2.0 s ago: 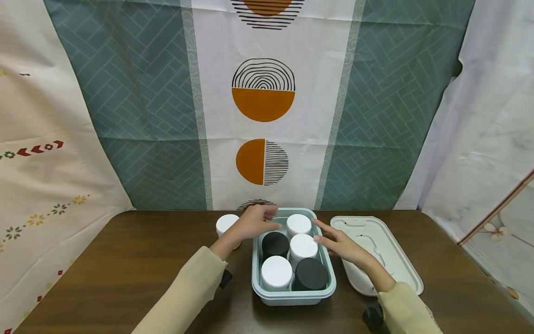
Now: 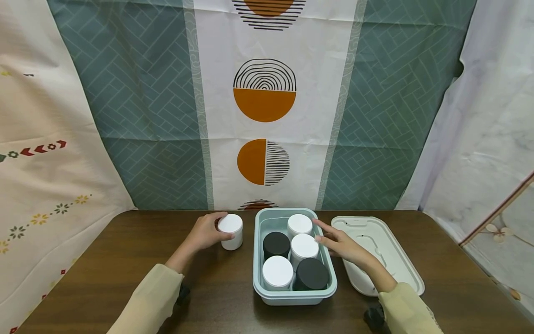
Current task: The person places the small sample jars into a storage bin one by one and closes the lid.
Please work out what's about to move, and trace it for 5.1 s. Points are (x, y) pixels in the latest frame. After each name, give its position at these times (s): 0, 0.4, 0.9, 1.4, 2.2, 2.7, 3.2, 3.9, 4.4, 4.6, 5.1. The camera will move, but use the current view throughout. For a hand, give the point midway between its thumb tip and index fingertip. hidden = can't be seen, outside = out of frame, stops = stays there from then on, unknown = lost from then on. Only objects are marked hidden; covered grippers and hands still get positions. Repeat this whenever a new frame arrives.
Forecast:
small white jar: (231, 231) (232, 221) (241, 204) (262, 202) (273, 215) (273, 219) (274, 223) stops
left hand: (228, 226) (228, 216) (237, 198) (257, 196) (271, 212) (271, 216) (272, 219) (273, 222) (271, 222) (267, 220) (247, 217)
right hand: (313, 230) (313, 229) (313, 229) (313, 229) (313, 230) (313, 229) (314, 230) (313, 230) (314, 229) (314, 229) (324, 224)

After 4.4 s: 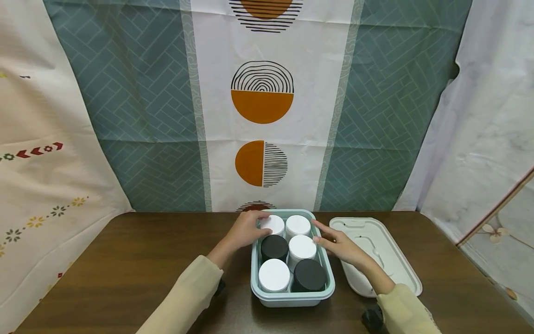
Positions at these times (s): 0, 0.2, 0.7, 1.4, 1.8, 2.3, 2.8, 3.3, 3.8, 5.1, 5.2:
left hand: (269, 223) (265, 221) (245, 218) (219, 218) (216, 216) (221, 215) unknown
right hand: (312, 230) (312, 230) (322, 225) (340, 220) (342, 220) (338, 224) (339, 227) (346, 225) (367, 221) (389, 239) (390, 239)

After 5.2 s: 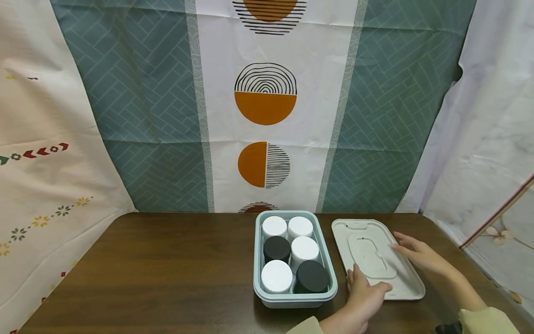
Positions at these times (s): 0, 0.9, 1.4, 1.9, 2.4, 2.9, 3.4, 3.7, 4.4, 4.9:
white plastic bin lid: (376, 258) (382, 259) (390, 249) (383, 229) (358, 222) (323, 215) (300, 214) (295, 213) (293, 196) (295, 221)
left hand: (370, 274) (370, 274) (381, 264) (357, 240) (317, 223) (278, 209) (257, 209) (255, 210) (248, 198) (254, 213)
right hand: (392, 241) (409, 252) (418, 244) (412, 224) (391, 215) (358, 211) (338, 209) (332, 209) (337, 201) (334, 209)

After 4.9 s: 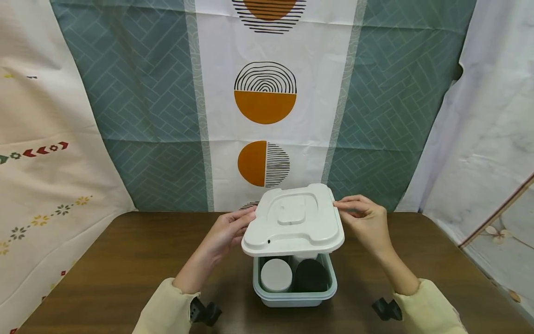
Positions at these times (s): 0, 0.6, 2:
white plastic bin lid: (295, 220) (293, 229) (293, 249)
left hand: (254, 212) (255, 221) (261, 241)
right hand: (333, 208) (325, 217) (316, 238)

